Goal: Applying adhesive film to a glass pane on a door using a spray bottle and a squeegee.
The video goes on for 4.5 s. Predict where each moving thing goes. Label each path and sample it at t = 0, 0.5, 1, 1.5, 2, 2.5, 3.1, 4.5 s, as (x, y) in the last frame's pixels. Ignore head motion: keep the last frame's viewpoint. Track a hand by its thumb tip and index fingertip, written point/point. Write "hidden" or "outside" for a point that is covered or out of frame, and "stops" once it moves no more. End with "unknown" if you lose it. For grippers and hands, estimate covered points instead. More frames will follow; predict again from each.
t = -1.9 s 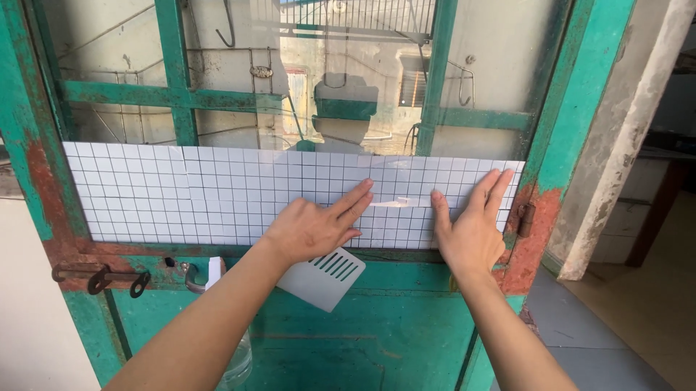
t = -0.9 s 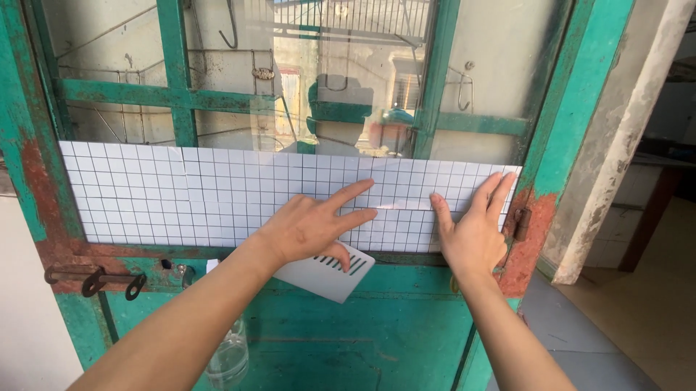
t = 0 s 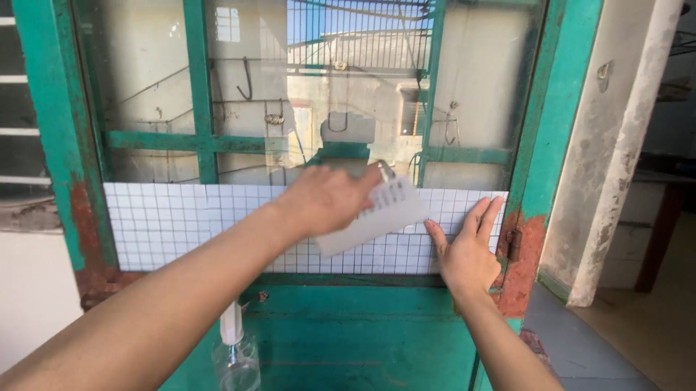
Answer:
white slotted plastic squeegee: (376, 215) (386, 193) (390, 153) (404, 152) (373, 166) (392, 149) (389, 147) (426, 215)
narrow strip of grid-backed film: (440, 207) (433, 215) (427, 216) (430, 216) (427, 213) (429, 214) (435, 210) (468, 214)
left hand: (370, 207)/(372, 189) (381, 183)/(377, 167) (372, 149)/(371, 132) (381, 152)/(375, 132) (355, 164)/(348, 145) (381, 150)/(383, 126) (380, 130)/(382, 110) (417, 200)/(420, 194)
right hand: (425, 221)/(482, 200) (425, 222)/(481, 201) (425, 228)/(481, 201) (426, 228)/(482, 201) (423, 231)/(477, 200) (424, 233)/(478, 200) (426, 232)/(480, 200) (439, 239)/(480, 200)

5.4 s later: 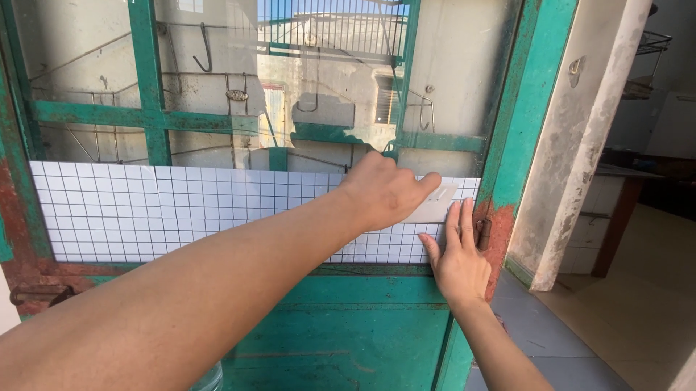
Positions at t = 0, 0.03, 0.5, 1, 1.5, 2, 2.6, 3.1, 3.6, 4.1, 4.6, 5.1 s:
white slotted plastic squeegee: (426, 206) (427, 207) (436, 201) (447, 205) (426, 187) (336, 169) (260, 248) stops
narrow strip of grid-backed film: (463, 188) (463, 188) (463, 188) (463, 188) (463, 188) (463, 188) (390, 197) (391, 195) (380, 195) (382, 197) (390, 199) (391, 197)
left hand: (410, 188)/(417, 187) (410, 188)/(418, 187) (413, 180)/(421, 181) (429, 187)/(436, 184) (424, 166)/(427, 162) (336, 130)/(330, 128) (303, 223)/(331, 202) stops
right hand: (421, 237)/(453, 205) (421, 238)/(451, 207) (421, 239)/(459, 209) (420, 239)/(471, 211) (420, 239)/(451, 210) (420, 239)/(438, 216) (423, 239)/(431, 216) (423, 238)/(429, 216) (394, 244)/(385, 217) (334, 234)/(344, 204) stops

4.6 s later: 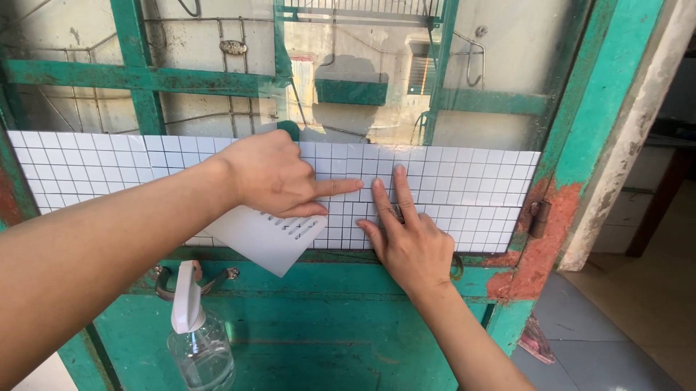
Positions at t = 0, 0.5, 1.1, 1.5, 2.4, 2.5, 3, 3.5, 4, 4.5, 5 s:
white slotted plastic squeegee: (272, 236) (269, 235) (273, 237) (275, 237) (276, 240) (277, 239) (277, 242) (375, 195) (422, 179) (426, 182) (441, 180)
narrow strip of grid-backed film: (444, 177) (444, 174) (445, 174) (453, 172) (459, 175) (461, 175) (470, 178) (485, 178) (589, 172) stops
left hand: (322, 209)/(357, 184) (319, 208)/(357, 183) (324, 209)/(356, 184) (323, 208)/(356, 184) (327, 212)/(357, 187) (327, 212)/(357, 187) (326, 211)/(357, 188) (417, 188)/(386, 157) (457, 151)/(426, 134) (456, 150)/(428, 139) (471, 150)/(444, 140)
right hand: (361, 219)/(372, 180) (363, 221)/(376, 183) (425, 230)/(481, 185) (424, 229)/(481, 182) (425, 232)/(482, 185) (424, 231)/(481, 185) (426, 231)/(483, 187) (426, 235)/(482, 186) (435, 238)/(485, 187) stops

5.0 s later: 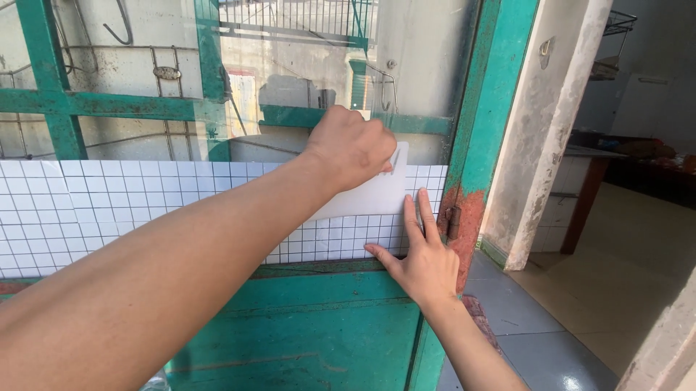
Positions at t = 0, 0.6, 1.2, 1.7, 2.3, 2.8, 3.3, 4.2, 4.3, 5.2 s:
white slotted plastic squeegee: (364, 191) (377, 191) (380, 190) (365, 187) (357, 187) (377, 190) (386, 194) (380, 190) (386, 191) (403, 193)
left hand: (388, 164)/(364, 155) (400, 166)/(378, 154) (404, 166)/(382, 152) (396, 164)/(365, 145) (386, 161)/(357, 146) (399, 163)/(380, 151) (406, 166)/(388, 156) (400, 157)/(378, 148) (400, 160)/(384, 155) (414, 181)/(413, 153)
right hand: (367, 248)/(405, 198) (407, 240)/(411, 202) (397, 242)/(413, 203) (395, 244)/(411, 205) (394, 243)/(411, 203) (394, 245)/(425, 200) (393, 245)/(425, 200) (394, 245)/(425, 201) (395, 245)/(425, 201) (427, 202)/(439, 200)

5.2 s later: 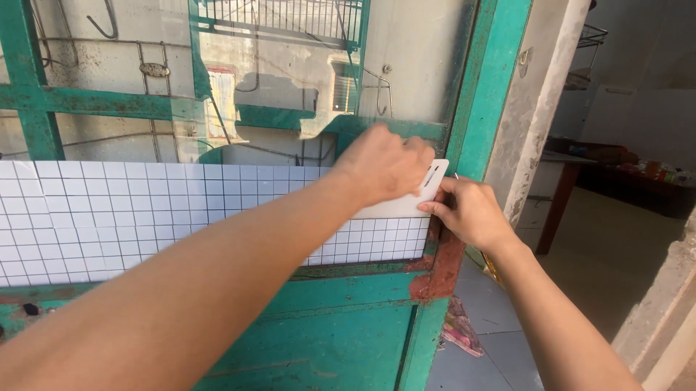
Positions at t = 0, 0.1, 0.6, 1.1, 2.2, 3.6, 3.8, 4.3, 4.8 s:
white slotted plastic squeegee: (402, 198) (398, 192) (388, 190) (392, 191) (389, 188) (387, 185) (387, 189) (387, 178) (333, 171)
narrow strip of grid-backed film: hidden hidden hidden hidden hidden hidden hidden (318, 198) (391, 199)
gold-handled scissors: (488, 264) (488, 263) (490, 256) (494, 259) hidden (474, 265) (484, 259) (507, 246) (469, 273)
left hand: (413, 186)/(414, 158) (389, 203)/(403, 155) (369, 199)/(394, 143) (369, 196)/(399, 143) (365, 196)/(396, 144) (367, 199)/(379, 151) (367, 199)/(379, 150) (383, 176)/(386, 140) (319, 167)/(318, 146)
right hand: (425, 207)/(437, 205) (426, 207)/(437, 205) (425, 206)/(441, 202) (424, 208)/(441, 200) (426, 206)/(443, 198) (406, 215)/(436, 197) (416, 213)/(440, 201) (434, 211)/(431, 195) (404, 211)/(432, 195)

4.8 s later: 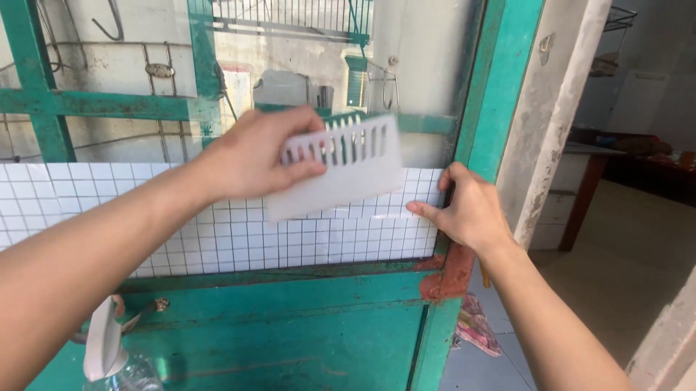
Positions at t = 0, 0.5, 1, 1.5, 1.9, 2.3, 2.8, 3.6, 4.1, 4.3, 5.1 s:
white slotted plastic squeegee: (337, 169) (318, 183) (316, 231) (313, 290) (311, 341) (338, 285) (372, 288) (310, 282) (301, 275) (300, 267) (257, 354)
narrow strip of grid-backed film: (397, 200) (393, 196) (358, 186) (355, 193) (359, 200) (376, 135) (530, 45) (491, 142) (529, 138) (515, 147) (392, 191)
gold-handled scissors: (485, 275) (478, 275) hidden hidden hidden (471, 229) (478, 214) (436, 273) (467, 272) (457, 282) (353, 310)
left hand: (322, 166)/(321, 144) (302, 177)/(325, 137) unknown
right hand: (415, 209)/(445, 192) (415, 202)/(446, 192) (382, 200)/(394, 154) (377, 193)/(384, 147) (381, 193)/(394, 178) (402, 152)/(420, 148) (498, 68)/(508, 124) (478, 155)/(472, 199) (511, 153)/(510, 192) (499, 158)/(500, 199) (384, 197)/(377, 223)

